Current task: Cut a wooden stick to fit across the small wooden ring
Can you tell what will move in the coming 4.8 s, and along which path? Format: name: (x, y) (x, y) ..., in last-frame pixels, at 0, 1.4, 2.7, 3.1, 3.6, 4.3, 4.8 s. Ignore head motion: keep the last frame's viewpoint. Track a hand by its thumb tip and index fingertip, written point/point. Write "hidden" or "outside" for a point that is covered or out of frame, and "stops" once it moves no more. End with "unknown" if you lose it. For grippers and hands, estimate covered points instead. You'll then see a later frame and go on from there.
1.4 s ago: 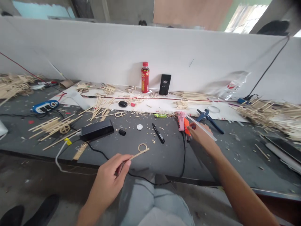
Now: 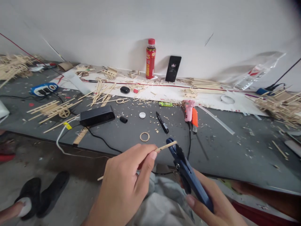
blue-handled cutter: (187, 174) (174, 175) (167, 142) (165, 134) (165, 130) (223, 132) (221, 129)
long wooden stick: (156, 151) (159, 156) (150, 127) (149, 117) (144, 109) (138, 101) (137, 98)
left hand: (153, 155)/(159, 155) (153, 157)/(156, 166) (153, 122)/(155, 133) (159, 119)/(157, 118) (157, 115)/(155, 115) (148, 72)/(147, 73) (136, 97)/(135, 101)
right hand: (185, 197)/(181, 170) (177, 191)/(169, 177) (170, 153)/(174, 156) (168, 144)/(171, 146) (172, 141)/(176, 142) (221, 133)/(229, 137) (217, 129)/(233, 129)

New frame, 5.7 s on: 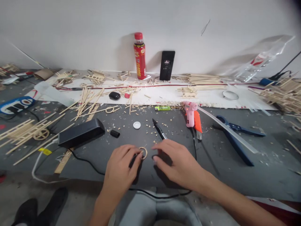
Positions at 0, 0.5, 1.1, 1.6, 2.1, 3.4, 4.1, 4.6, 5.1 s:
small wooden ring: (142, 153) (143, 151) (141, 155) (144, 143) (151, 142) (153, 147) (155, 148) (153, 148) (149, 148)
short wooden stick piece: (136, 152) (146, 155) (150, 148) (151, 139) (151, 142) (152, 147) (153, 149) (151, 147) (149, 147)
left hand: (140, 154)/(142, 155) (142, 154)/(146, 153) (141, 158)/(139, 150) (148, 147)/(144, 139) (152, 147)/(149, 136) (151, 151)/(151, 141) (152, 152)/(152, 141) (149, 150)/(151, 140) (147, 145)/(146, 146)
right hand: (157, 158)/(152, 155) (147, 157)/(147, 158) (152, 149)/(154, 149) (154, 139)/(155, 140) (157, 142)/(155, 142) (154, 148)/(157, 139) (155, 148)/(157, 143) (154, 150)/(157, 142) (153, 152)/(153, 144)

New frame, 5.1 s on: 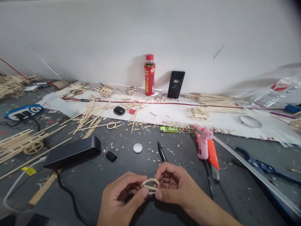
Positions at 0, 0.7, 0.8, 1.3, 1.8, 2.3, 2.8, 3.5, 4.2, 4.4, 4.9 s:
small wooden ring: (151, 186) (149, 186) (149, 186) (150, 185) (154, 187) (155, 191) (155, 190) (153, 186) (153, 188) (155, 187) (157, 188)
short wooden stick piece: (150, 188) (150, 187) (150, 188) (150, 187) (154, 191) (155, 193) (155, 191) (153, 187) (154, 190) (155, 188) (157, 191)
left hand: (149, 185)/(147, 184) (154, 188)/(146, 193) (153, 188)/(146, 194) (152, 187)/(147, 189) (154, 190)/(149, 188) (155, 191)/(152, 191) (158, 195)/(155, 191) (160, 195)/(155, 186) (160, 197)/(154, 191) (161, 195)/(156, 189) (159, 191)/(157, 188)
right hand: (155, 201)/(157, 184) (152, 200)/(154, 186) (153, 201)/(154, 190) (151, 194)/(153, 188) (157, 204)/(159, 191) (154, 207)/(156, 199) (156, 210)/(163, 199) (154, 205)/(156, 196) (154, 203)/(156, 196) (153, 205)/(157, 197) (154, 201)/(160, 200)

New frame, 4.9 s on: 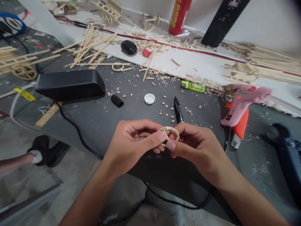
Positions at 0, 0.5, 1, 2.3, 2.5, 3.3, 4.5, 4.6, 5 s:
small wooden ring: (168, 136) (168, 137) (167, 135) (165, 136) (165, 137) (165, 133) (164, 145) (164, 147) (156, 149)
short wooden stick piece: (167, 137) (167, 138) (165, 137) (164, 135) (165, 136) (166, 133) (165, 153) (163, 158) (153, 161)
left hand: (170, 139)/(169, 135) (170, 141)/(168, 135) (166, 132)/(165, 133) (158, 134)/(164, 133) (158, 135)/(164, 133) (167, 140)/(166, 131) (150, 142)/(152, 136) (161, 160)/(165, 154) (152, 159)/(151, 158)
right hand: (162, 146)/(170, 146) (163, 146)/(170, 150) (162, 141)/(166, 147) (165, 140)/(166, 139) (166, 141)/(167, 141) (165, 139)/(168, 135) (160, 161)/(160, 154) (159, 173)/(164, 160) (156, 181)/(166, 162)

